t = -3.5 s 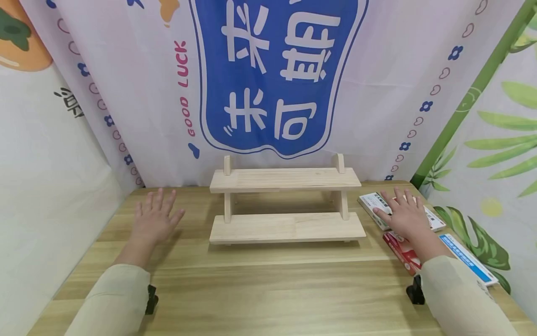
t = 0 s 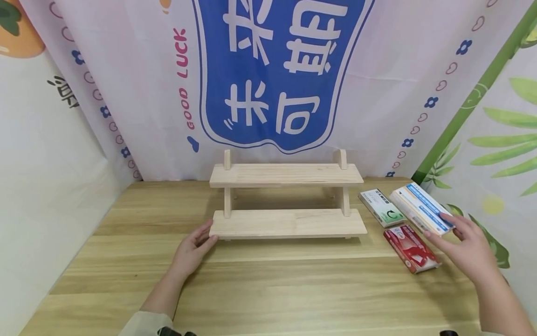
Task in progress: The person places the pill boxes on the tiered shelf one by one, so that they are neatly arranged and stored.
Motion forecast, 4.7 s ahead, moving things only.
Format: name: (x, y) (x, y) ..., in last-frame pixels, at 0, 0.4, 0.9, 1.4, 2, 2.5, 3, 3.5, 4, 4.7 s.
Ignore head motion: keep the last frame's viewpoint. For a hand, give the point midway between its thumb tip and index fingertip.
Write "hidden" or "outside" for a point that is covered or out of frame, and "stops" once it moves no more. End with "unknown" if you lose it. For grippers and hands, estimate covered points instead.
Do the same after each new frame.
blue and white pill box: (422, 210) (396, 190) (350, 178) (308, 171) (276, 171) (255, 173) stops
right hand: (426, 222) (399, 201) (353, 187) (313, 180) (279, 178) (260, 181) (263, 177) (265, 172) (269, 171) (317, 175)

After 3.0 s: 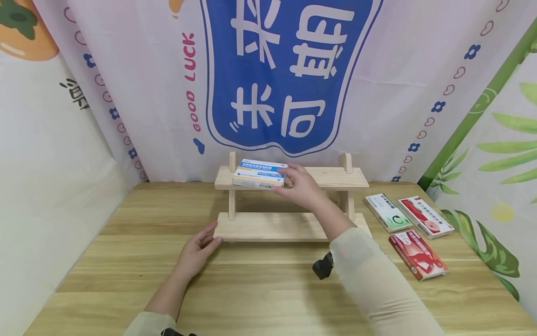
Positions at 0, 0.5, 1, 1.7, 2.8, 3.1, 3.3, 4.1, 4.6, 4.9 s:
red pill box: (418, 255) (418, 255) (418, 255) (418, 255) (418, 255) (418, 255) (418, 255) (418, 254) (420, 250) (422, 240)
right hand: (268, 179) (270, 175) (273, 174) (322, 178) (394, 222) (403, 235) (408, 241) (411, 259) (417, 255) (419, 245)

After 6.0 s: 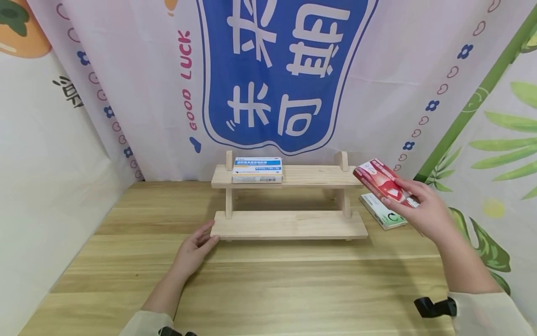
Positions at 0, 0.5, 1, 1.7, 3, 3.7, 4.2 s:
red pill box: (383, 184) (352, 175) (319, 176) (312, 177) (313, 171) stops
right hand: (383, 190) (351, 181) (318, 182) (312, 183) (321, 173) (334, 178) (359, 186)

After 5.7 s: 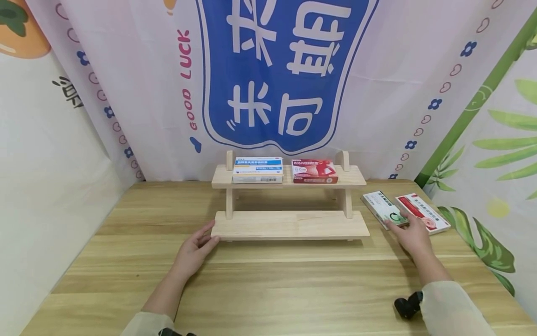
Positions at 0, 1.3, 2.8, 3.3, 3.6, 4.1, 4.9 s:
green and white pill box: (384, 209) (391, 211) (382, 200) (339, 196) (316, 198) (282, 210) (257, 228)
right hand: (386, 215) (392, 220) (391, 217) (351, 210) (328, 209) (295, 219) (269, 234)

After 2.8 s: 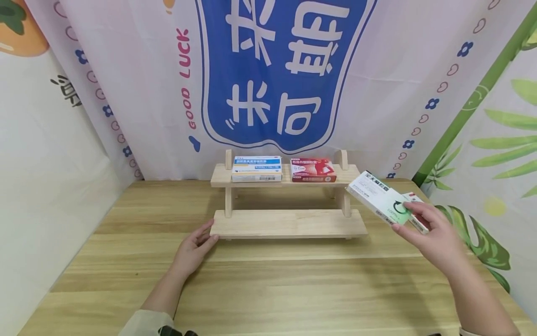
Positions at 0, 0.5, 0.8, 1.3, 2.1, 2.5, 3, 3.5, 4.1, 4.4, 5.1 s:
green and white pill box: (379, 198) (338, 195) (315, 196) (281, 208) (256, 227) (255, 227) (255, 224) stops
right hand: (389, 215) (349, 208) (326, 208) (293, 218) (267, 232) (266, 232) (267, 229) (266, 225) (272, 222) (291, 217) (356, 206)

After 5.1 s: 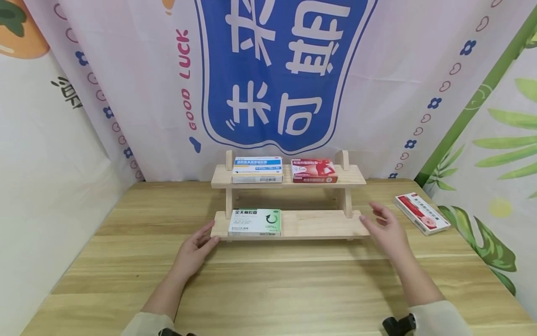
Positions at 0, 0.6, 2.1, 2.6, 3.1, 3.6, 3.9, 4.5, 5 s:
white pill box with red stripe: (422, 213) (422, 213) (419, 213) (421, 214) (423, 214) (416, 212) (403, 210) (385, 213) (365, 217)
right hand: (358, 207) (409, 206) (426, 220) (427, 221) (431, 225) (424, 225) (412, 225) (396, 226) (377, 229)

